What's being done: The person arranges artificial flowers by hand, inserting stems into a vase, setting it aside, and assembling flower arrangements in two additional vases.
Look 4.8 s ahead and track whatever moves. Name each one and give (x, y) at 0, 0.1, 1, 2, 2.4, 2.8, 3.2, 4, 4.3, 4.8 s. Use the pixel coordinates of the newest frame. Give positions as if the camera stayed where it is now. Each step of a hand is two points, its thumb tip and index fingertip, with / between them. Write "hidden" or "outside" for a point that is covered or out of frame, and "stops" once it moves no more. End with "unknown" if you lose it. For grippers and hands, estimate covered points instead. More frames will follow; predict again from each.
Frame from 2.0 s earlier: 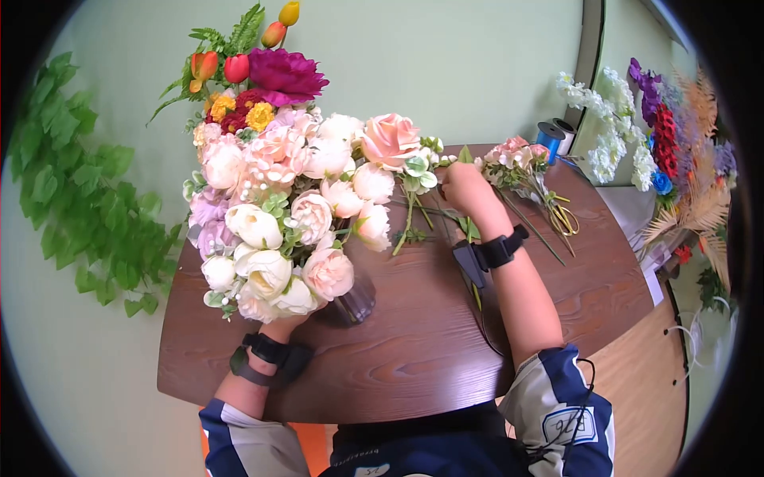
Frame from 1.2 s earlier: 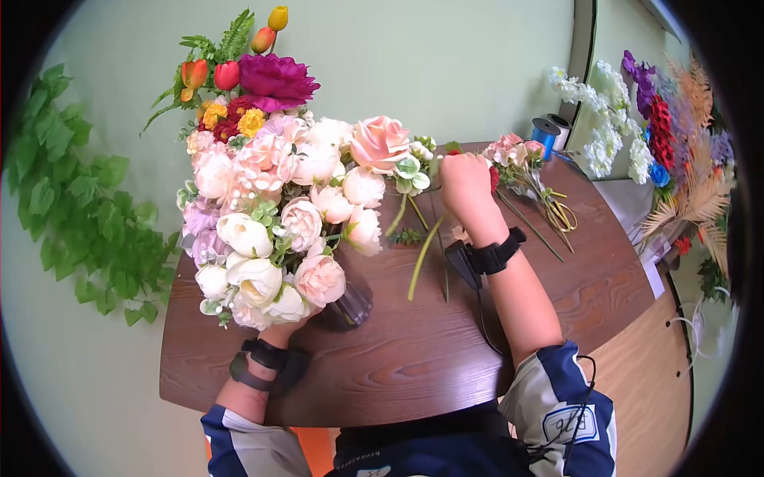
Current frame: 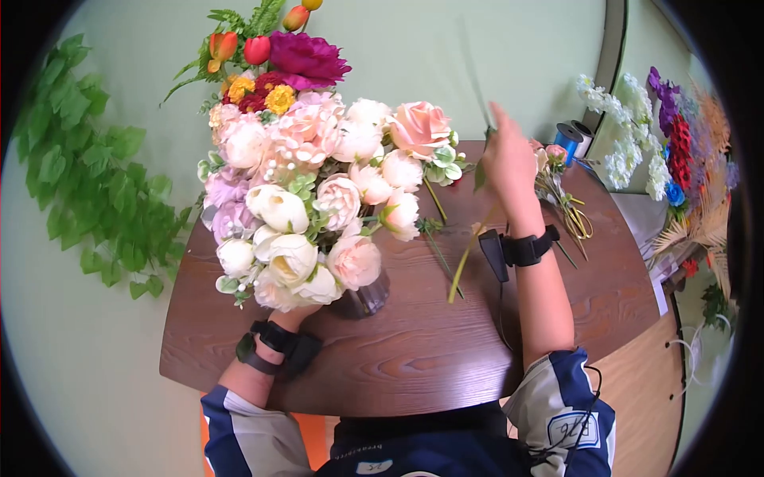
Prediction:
red flower with leaf: (488, 134) (498, 132) (668, 99) (673, 182) (662, 188) (630, 147) (624, 152) (570, 90) (552, 113) (507, 81)
white bud stem with long leaves: (481, 227) (464, 217) (463, 227) stops
left hand: (334, 287)/(321, 255) (331, 288)/(313, 247) (354, 291)/(353, 260) unknown
right hand: (495, 140)/(493, 112) (502, 130)/(516, 92) (644, 115)/(650, 72) (722, 228)/(699, 189) (708, 219)/(656, 197) (619, 139)/(556, 196) (616, 141)/(566, 209) (511, 128)/(494, 159) (479, 155)/(459, 166) (437, 170)/(441, 170)

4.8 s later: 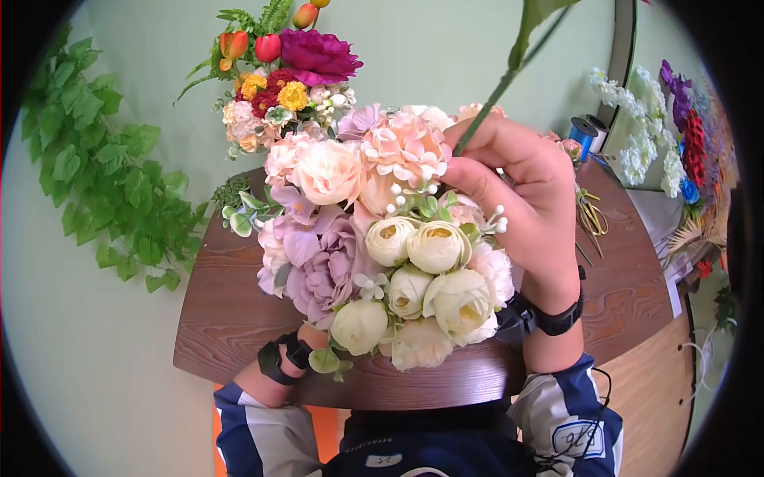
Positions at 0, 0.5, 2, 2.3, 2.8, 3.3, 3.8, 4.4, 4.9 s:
red flower with leaf: (513, 72) (507, 72) (508, 121) (482, 155) (437, 163) (390, 109) stops
red flower with leaf: (466, 173) (466, 173) (466, 173) (466, 173) (466, 173) (466, 173) (466, 173) (461, 181) (467, 152)
right hand: (445, 161)/(450, 162) (439, 183)/(445, 178) (497, 167)/(501, 112) (509, 172)/(513, 130) (483, 175)/(469, 153) (443, 197)/(426, 173) (506, 123)/(505, 122) (452, 183)/(456, 164) (466, 160)/(465, 152)

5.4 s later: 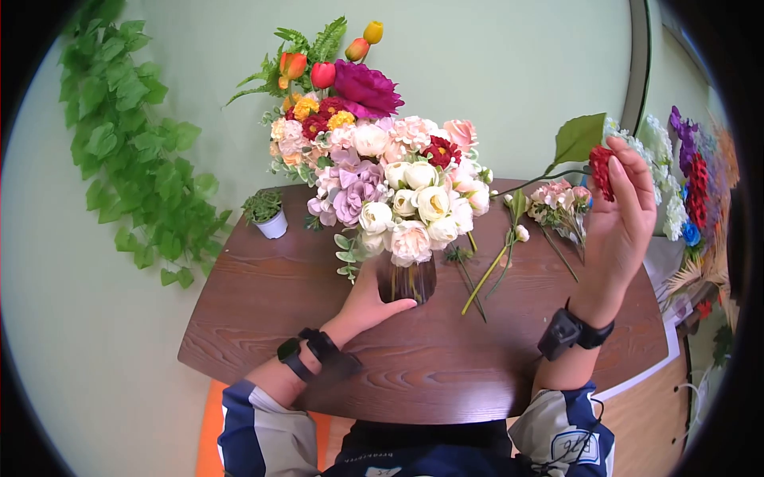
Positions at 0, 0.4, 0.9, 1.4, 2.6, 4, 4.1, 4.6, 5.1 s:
glass vase with pastel bouquet: (403, 211) (402, 212) (402, 212) (402, 212) (402, 212) (413, 225) (414, 226) (418, 227) (420, 226)
red flower with leaf: (573, 171) (571, 164) (461, 328) (389, 355) (324, 289) (497, 15) (493, 9) (419, 41) (437, 35)
left hand: (412, 304)/(385, 252) (397, 289)/(362, 250) (437, 352)/(436, 294) (424, 334)/(440, 304) (395, 322)/(387, 300) (415, 318)/(403, 263) stops
right hand: (617, 162)/(619, 147) (605, 178)/(611, 153) (471, 337)/(448, 331) (421, 355)/(388, 357) (441, 307)/(439, 297) (484, 30)/(465, 45) (476, 23)/(460, 39) (413, 122)/(423, 133) (425, 71)/(422, 85)

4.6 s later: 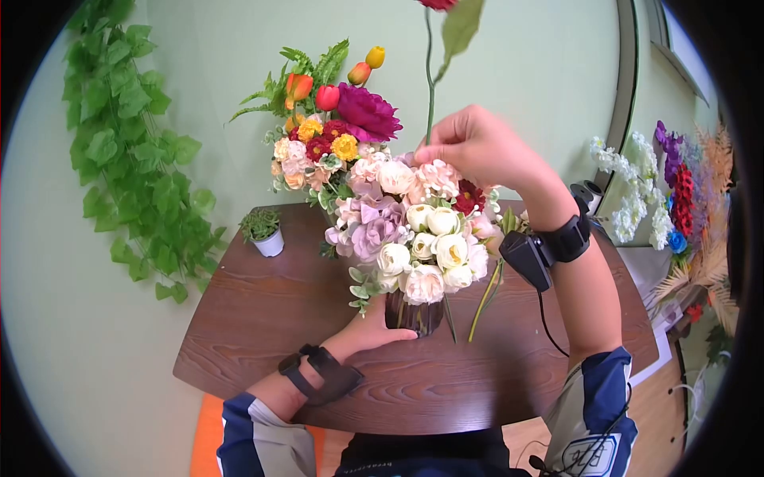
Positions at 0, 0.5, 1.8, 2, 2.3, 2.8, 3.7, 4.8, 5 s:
red flower with leaf: (431, 78) (450, 75) (436, 112) (430, 120) (433, 121) (442, 125) (429, 137) (432, 143) (413, 135)
right hand: (418, 150)/(427, 160) (433, 105)/(428, 116) (443, 153)/(436, 150) (438, 156)/(429, 152) (433, 142)/(431, 142) (429, 157)/(429, 148) (425, 165)/(419, 150) (460, 170)/(442, 139) (478, 166)/(457, 129)

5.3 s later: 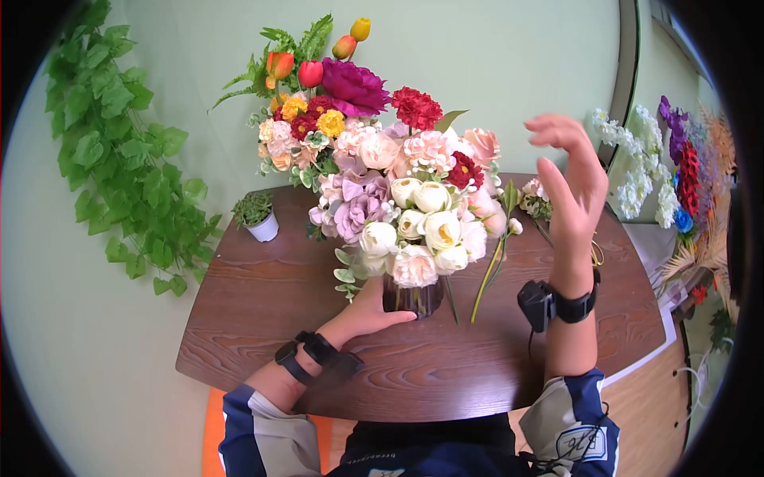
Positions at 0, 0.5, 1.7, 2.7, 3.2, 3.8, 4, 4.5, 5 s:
glass vase with pastel bouquet: (408, 225) (382, 209) (372, 202) (355, 195) stops
leafy white blossom sprig: hidden (487, 190) (487, 190) (487, 190) (528, 220) (529, 218) (522, 214) (517, 210) (521, 215)
small green sprig: hidden (446, 262) (446, 262) (458, 280) (487, 293) (473, 282) (478, 276) (484, 271) (476, 274)
left hand: (413, 318)/(398, 262) (399, 302)/(378, 249) (396, 297)/(372, 250) (389, 288)/(356, 233) (388, 287)/(356, 235) unknown
right hand: (538, 165)/(532, 140) (533, 177)/(533, 171) (503, 232)/(517, 230) (439, 262)/(445, 243) (476, 282)/(487, 261) (489, 247)/(486, 245) (488, 247)/(490, 234) (493, 232)/(490, 224) (494, 235)/(498, 218)

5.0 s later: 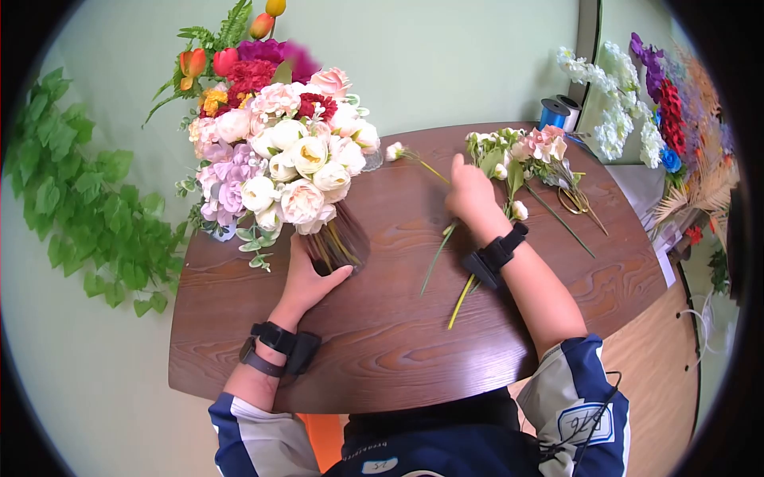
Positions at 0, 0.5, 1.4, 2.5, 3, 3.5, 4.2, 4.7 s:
white bud stem with yellow-green stalk: (430, 168) (434, 191) stops
small green sprig: (445, 238) (503, 233) stops
pink and white flower bunch: (544, 155) (544, 155) (546, 152) (586, 108) (584, 103) (574, 132) (586, 110) (584, 102)
right hand: (459, 192)/(460, 173) (506, 139)/(494, 125) (566, 172)/(567, 134) (590, 157)/(611, 148) (584, 155)/(596, 149) (576, 175)/(586, 166) (591, 159)/(600, 151) (586, 157)/(592, 151)

